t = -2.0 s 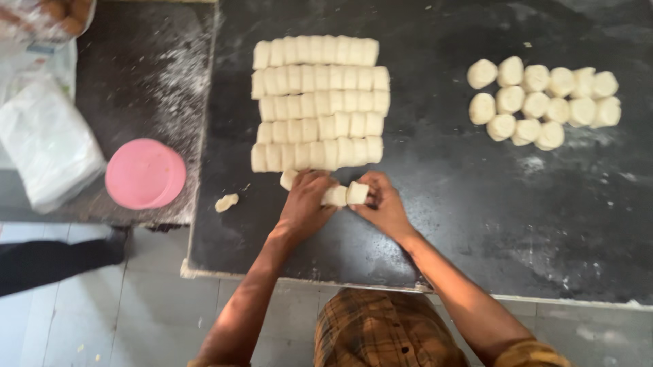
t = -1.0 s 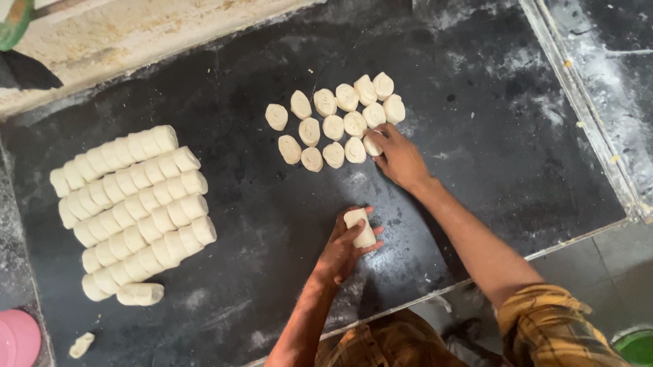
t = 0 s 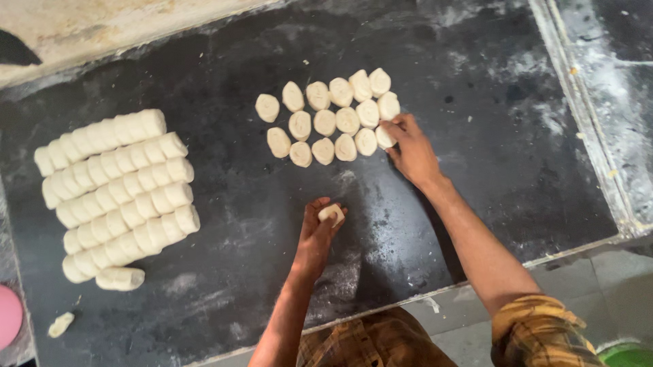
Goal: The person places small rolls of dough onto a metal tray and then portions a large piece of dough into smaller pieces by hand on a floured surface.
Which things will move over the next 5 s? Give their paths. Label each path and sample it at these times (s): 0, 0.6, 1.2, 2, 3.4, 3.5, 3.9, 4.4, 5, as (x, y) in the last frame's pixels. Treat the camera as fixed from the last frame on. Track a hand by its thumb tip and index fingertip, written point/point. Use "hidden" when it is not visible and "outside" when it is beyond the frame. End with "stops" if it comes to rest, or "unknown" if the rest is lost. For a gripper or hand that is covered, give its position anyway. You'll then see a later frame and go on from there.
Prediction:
small dough roll: (386, 136) (403, 138) stops
small dough roll: (331, 214) (292, 174) stops
small dough roll: (133, 278) (133, 278) (133, 278) (240, 265) (330, 177) stops
small dough roll: (108, 278) (108, 278) (108, 278) (197, 268) (309, 186) stops
small dough roll: (188, 218) (188, 218) (188, 218) (188, 218) (188, 218) (193, 222) (202, 231) (304, 223) (376, 175)
small dough roll: (172, 226) (172, 226) (172, 226) (172, 226) (172, 226) (174, 229) (179, 239) (247, 219) (355, 178)
left hand: (331, 216)/(327, 202) (301, 180)/(285, 162) (187, 264)/(172, 247) (207, 284)/(206, 248) (211, 250)/(188, 229) (195, 243)/(179, 216) (193, 241)/(189, 224) (265, 225)/(256, 199) (362, 190)/(356, 168)
right hand: (388, 152)/(383, 124) (351, 222)/(355, 205) (222, 250)/(218, 239) (252, 275)/(250, 239) (221, 238)/(208, 208) (211, 233)/(196, 203) (216, 236)/(214, 216) (305, 231)/(306, 203) (377, 188)/(383, 161)

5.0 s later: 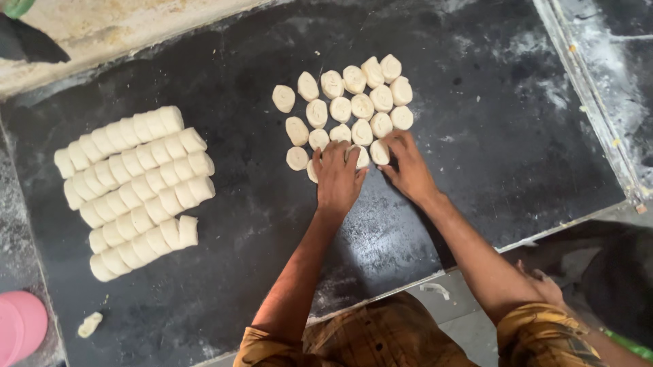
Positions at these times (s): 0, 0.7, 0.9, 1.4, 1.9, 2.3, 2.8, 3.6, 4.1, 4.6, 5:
small dough roll: (188, 230) (188, 230) (193, 231) (305, 235) (399, 210) (398, 143) (406, 144) stops
small dough roll: (171, 234) (180, 237) (183, 238) (188, 232) (211, 261) (254, 243) (415, 176) (433, 130) (436, 138) stops
small dough roll: (157, 242) (157, 242) (157, 242) (157, 242) (157, 242) (157, 242) (157, 242) (157, 242) (174, 237) (213, 230) (310, 177)
small dough roll: (143, 249) (143, 249) (143, 249) (143, 249) (143, 249) (143, 249) (143, 249) (143, 249) (158, 245) (173, 249) (255, 221)
left hand: (366, 170)/(359, 148) (205, 249)/(176, 224) (192, 249)/(173, 217) (194, 239)/(187, 221) (230, 272)/(215, 246) (236, 236)/(246, 226) (409, 171)/(411, 155) (257, 247)/(256, 235) (168, 262)/(147, 234) (184, 262)/(169, 238) (271, 229)/(254, 206)
right hand: (380, 167)/(384, 139) (223, 252)/(213, 216) (202, 243)/(191, 212) (308, 252)/(309, 216) (393, 223)/(398, 193) (396, 156)/(392, 129) (412, 197)/(417, 164) (411, 146)/(421, 135) (179, 238)/(189, 216) (219, 227)/(217, 212) (306, 188)/(309, 164)

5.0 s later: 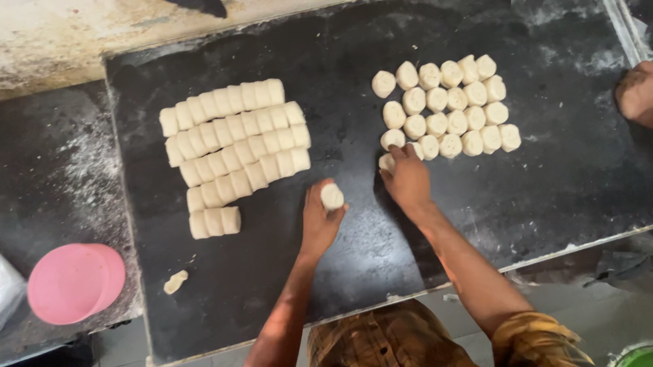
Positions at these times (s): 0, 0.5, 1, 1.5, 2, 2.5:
small dough roll: (332, 197) (381, 124) (376, 124) stops
small dough roll: (231, 219) (231, 219) (223, 219) (229, 223) (344, 186) (383, 150)
small dough roll: (214, 222) (214, 222) (208, 222) (207, 225) (305, 233) (369, 196)
small dough roll: (198, 225) (198, 225) (189, 225) (195, 228) (296, 224) (360, 195)
left hand: (346, 207)/(333, 182) (385, 132)/(376, 107) (223, 221)/(203, 213) (217, 223)/(186, 215) (300, 230)/(306, 218) (375, 207)/(358, 179)
right hand: (381, 172)/(389, 149) (437, 209)/(446, 196) (291, 215)/(294, 201) (227, 230)/(233, 211) (344, 195)/(340, 171) (376, 171)/(385, 148)

